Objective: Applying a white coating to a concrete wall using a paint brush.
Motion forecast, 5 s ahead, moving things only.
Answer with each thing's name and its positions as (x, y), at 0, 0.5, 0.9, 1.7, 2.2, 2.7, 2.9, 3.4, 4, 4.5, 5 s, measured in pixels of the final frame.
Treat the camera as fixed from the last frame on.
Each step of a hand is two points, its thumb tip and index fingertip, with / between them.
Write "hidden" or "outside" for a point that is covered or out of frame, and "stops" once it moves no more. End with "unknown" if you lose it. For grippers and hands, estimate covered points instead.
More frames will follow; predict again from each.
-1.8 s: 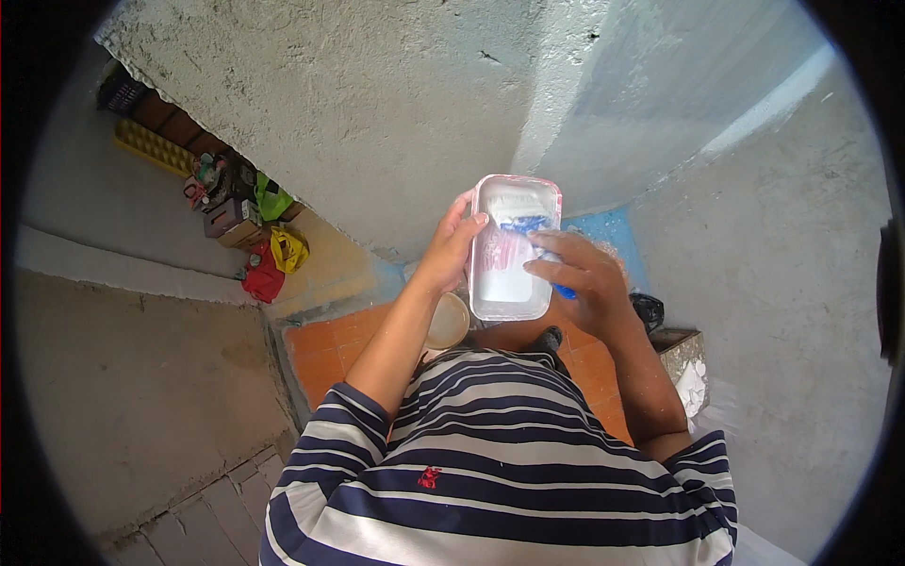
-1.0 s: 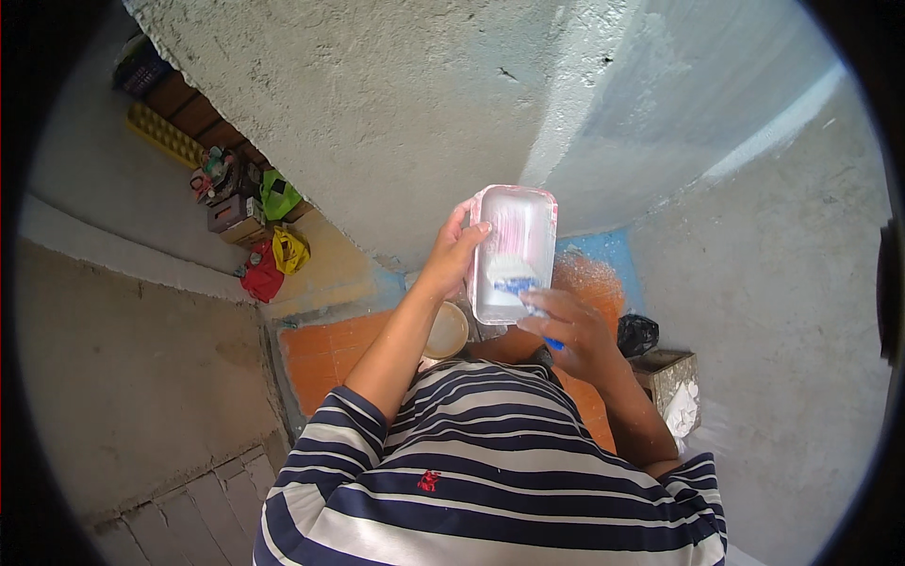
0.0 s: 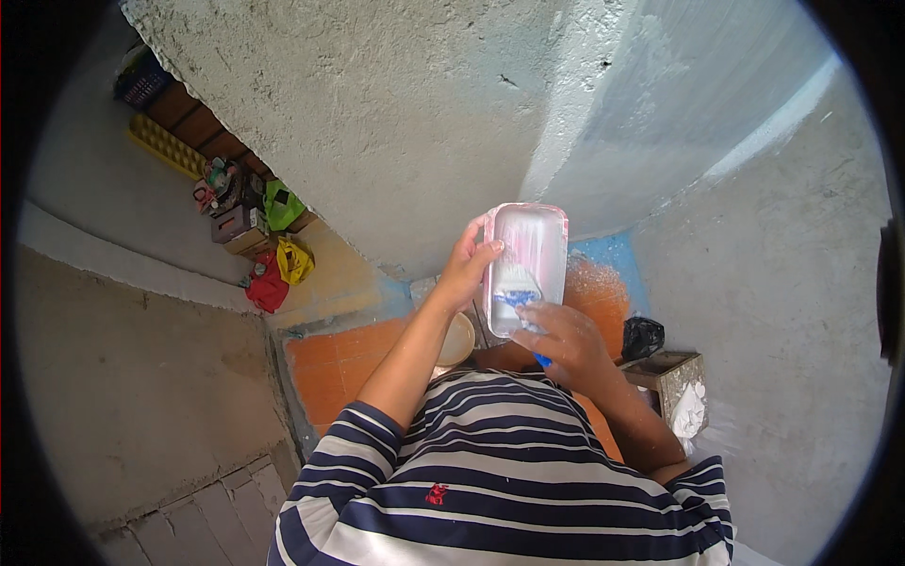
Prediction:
pink plastic paint tub: (526, 269) (524, 279) (525, 281) (510, 261) (509, 254) (505, 259) (508, 267) (526, 275) (528, 275) (521, 269) (525, 280)
blue-handled paint brush: (526, 308) (524, 312) (536, 271) (516, 311) (520, 306) (517, 297) (528, 276) (568, 250) (546, 259) (535, 271) (535, 286)
left hand: (500, 246)/(500, 220) (501, 253)/(502, 229) (497, 251)/(502, 228) (484, 234)/(488, 212) (482, 230)/(482, 204) (477, 233)/(479, 208) (482, 239)/(485, 217) (504, 242)/(507, 229) (507, 243)/(506, 225) (492, 240)/(495, 216) (497, 247)/(506, 221)
right hand: (539, 344)/(520, 330) (538, 354)/(515, 341) (544, 319)/(524, 308) (542, 339)/(515, 329) (541, 335)/(521, 322) (537, 329)/(519, 318) (546, 303)/(534, 293) (591, 253)/(593, 239) (557, 279)/(558, 269) (545, 305)/(536, 286) (546, 325)/(537, 308)

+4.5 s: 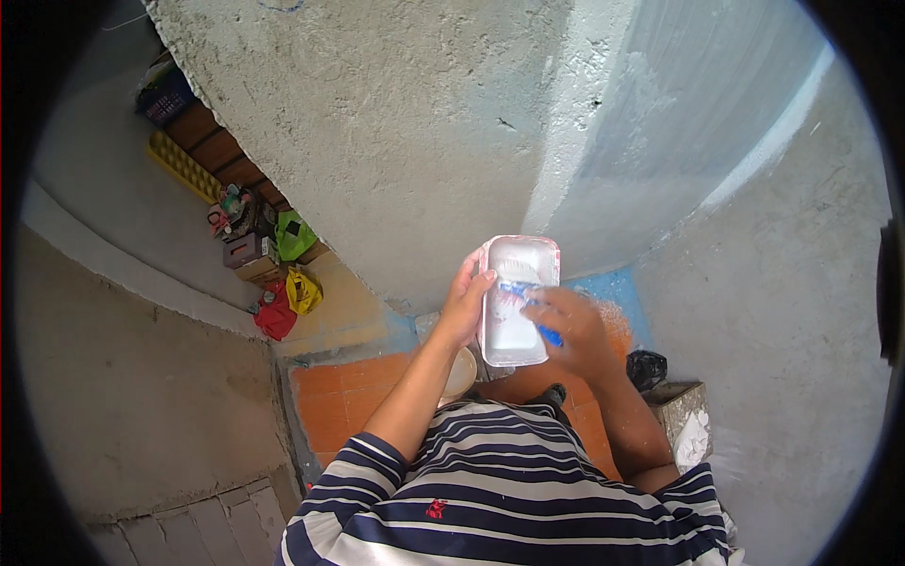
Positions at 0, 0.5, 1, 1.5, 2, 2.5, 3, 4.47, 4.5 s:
pink plastic paint tub: (518, 300) (521, 310) (525, 306) (518, 306) (512, 311) (493, 308) (496, 308) (483, 332) (484, 332)
blue-handled paint brush: (529, 300) (528, 314) (539, 300) (532, 300) (522, 309) (584, 303) (624, 320) (552, 278) (558, 276)
left hand: (491, 273)/(495, 251) (495, 279)/(504, 255) (502, 277)/(505, 254) (491, 279)/(494, 253) (486, 283)/(490, 262) (463, 284)/(473, 271) (470, 283)/(487, 279) (469, 305)/(470, 307) (471, 308)/(469, 308)
right hand: (538, 332)/(530, 314) (539, 350)/(530, 334) (541, 339)/(535, 314) (537, 336)/(528, 316) (533, 346)/(520, 329) (587, 327)/(592, 316) (636, 330)/(636, 329) (557, 284)/(557, 283) (561, 281)/(561, 281)

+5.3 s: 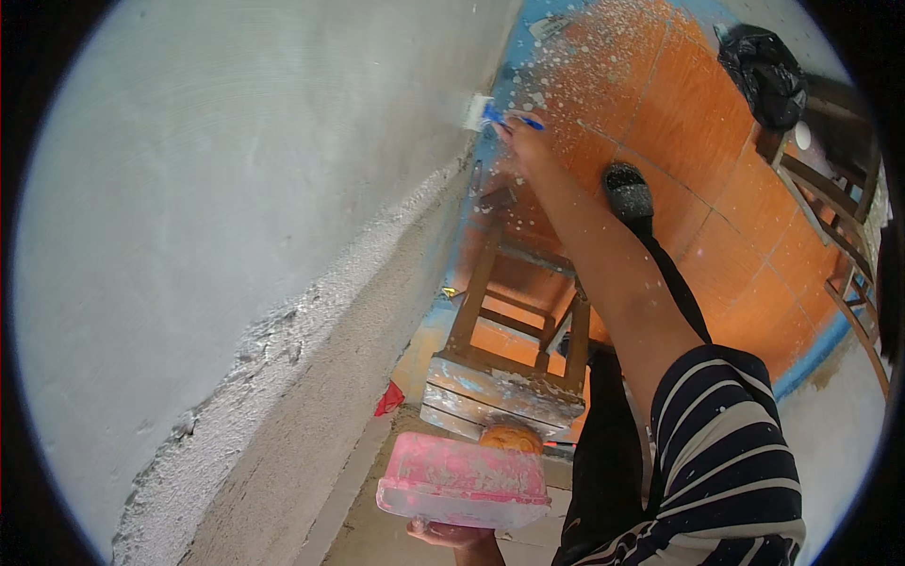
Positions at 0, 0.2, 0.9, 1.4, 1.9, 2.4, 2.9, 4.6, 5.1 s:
pink plastic paint tub: (464, 481) (470, 483) (437, 489) (441, 499) (433, 508) (440, 510) (433, 510) hidden hidden
blue-handled paint brush: (499, 117) (483, 128) (530, 139) (458, 172) (512, 156) (461, 180) (452, 200) (483, 184) (350, 304)
left hand: (406, 517)/(417, 475) (420, 521)/(424, 484) (395, 526)/(394, 479) (394, 532)/(400, 491) (395, 540)/(397, 498) (401, 545)/(405, 500) (395, 545)/(396, 496) unknown
right hand: (505, 122)/(506, 119) (493, 129)/(497, 125) (535, 140)/(536, 137) (473, 181)/(473, 172) (522, 163)/(524, 159) (475, 183)/(475, 178) (487, 203)/(481, 196) (492, 176)/(495, 173) (397, 310)/(402, 309)

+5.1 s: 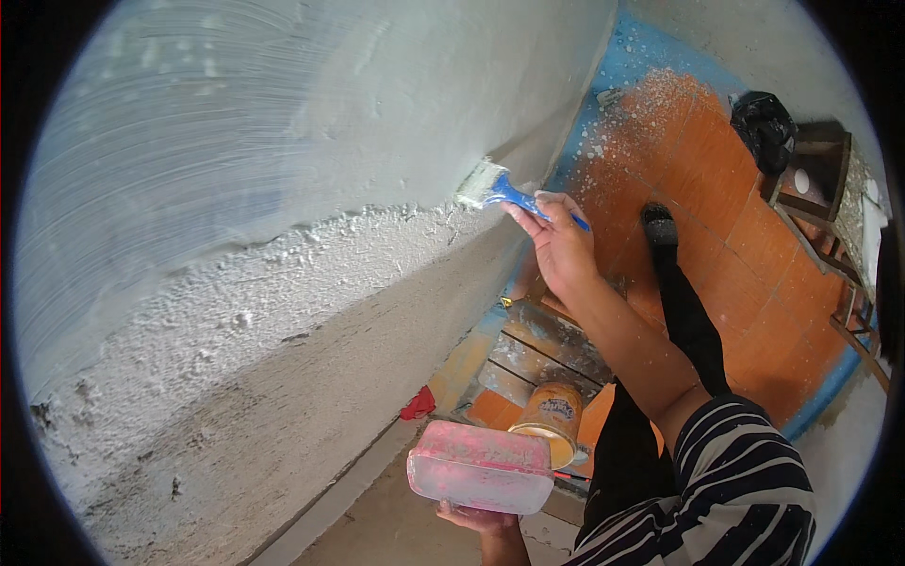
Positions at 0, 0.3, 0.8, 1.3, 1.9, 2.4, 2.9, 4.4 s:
pink plastic paint tub: hidden hidden (468, 495) (451, 511) (467, 488) (458, 502) (466, 489) (498, 479)
blue-handled paint brush: (515, 195) (450, 231) (525, 181) (263, 253) (556, 166) (406, 124) (539, 150) (525, 146)
right hand: (541, 201)/(542, 203) (507, 241)/(506, 237) (535, 188)/(538, 183) (395, 280)/(386, 256) (561, 167)/(564, 163) (478, 132)/(478, 113) (567, 157)/(565, 150) (542, 161)/(543, 147)

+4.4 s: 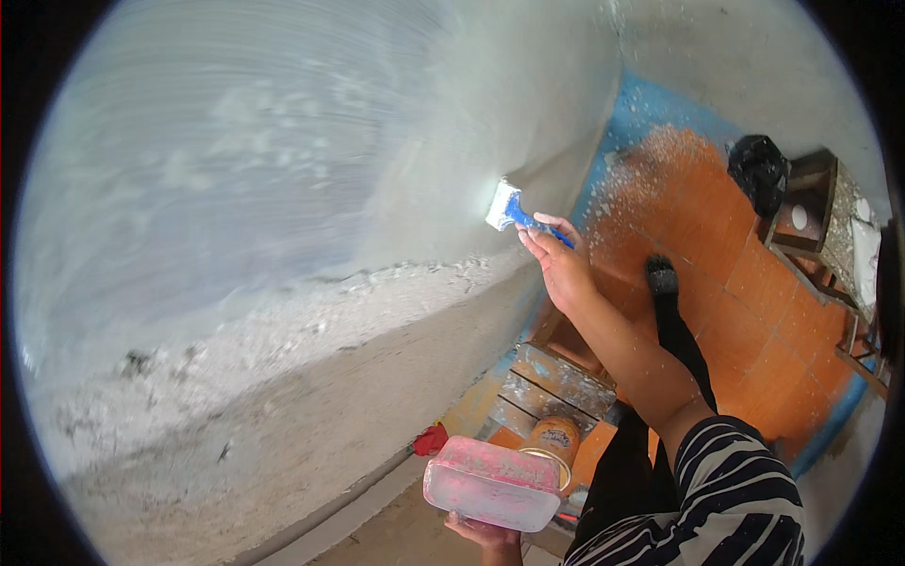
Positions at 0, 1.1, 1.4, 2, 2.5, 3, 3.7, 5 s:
pink plastic paint tub: (492, 484) (484, 440) (496, 432) (499, 451) (468, 492) (483, 486) (527, 461) (705, 377)
blue-handled paint brush: (523, 218) (574, 199) (582, 205) (577, 192) (511, 150) (628, 179) (806, 276) hidden
left hand: (450, 510)/(459, 468) (449, 453)/(456, 428) (462, 440)/(469, 423) (454, 468)/(464, 442) (425, 517)/(440, 478) (437, 500)/(455, 461) (466, 494)/(492, 443) (647, 474)/(588, 357)
right hand: (535, 230)/(537, 218) (590, 203)/(589, 201) (592, 207)/(594, 204) (582, 190)/(583, 189) (547, 156)/(545, 149) (696, 199)/(686, 189) unknown

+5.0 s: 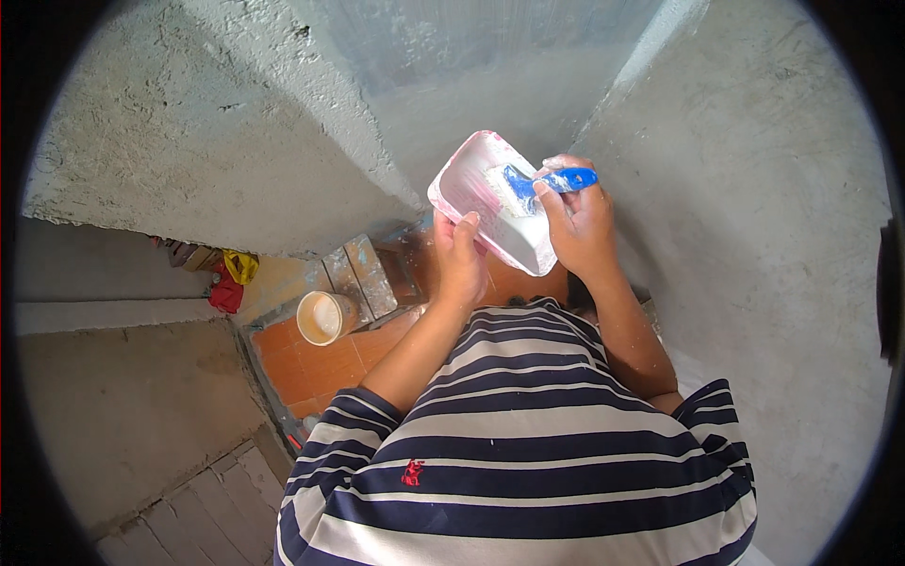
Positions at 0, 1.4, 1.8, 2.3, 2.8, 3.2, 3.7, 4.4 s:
pink plastic paint tub: (492, 202) (478, 177) (429, 178) (368, 199) (369, 201) (369, 203) (371, 213) (387, 240)
blue-handled paint brush: (537, 185) (578, 143) (564, 162) (526, 130) (509, 146) (521, 115) (530, 104) (493, 176)
left hand: (467, 213)/(462, 186) (442, 171)/(451, 165) (388, 172)/(408, 165) (332, 187)/(354, 180) unknown
right hand: (540, 187)/(549, 167) (589, 142)/(599, 138) (583, 178)/(583, 177) (534, 139)/(537, 140) (514, 149)/(518, 152) (526, 118)/(531, 120) (538, 114)/(541, 116) (497, 180)/(500, 183)

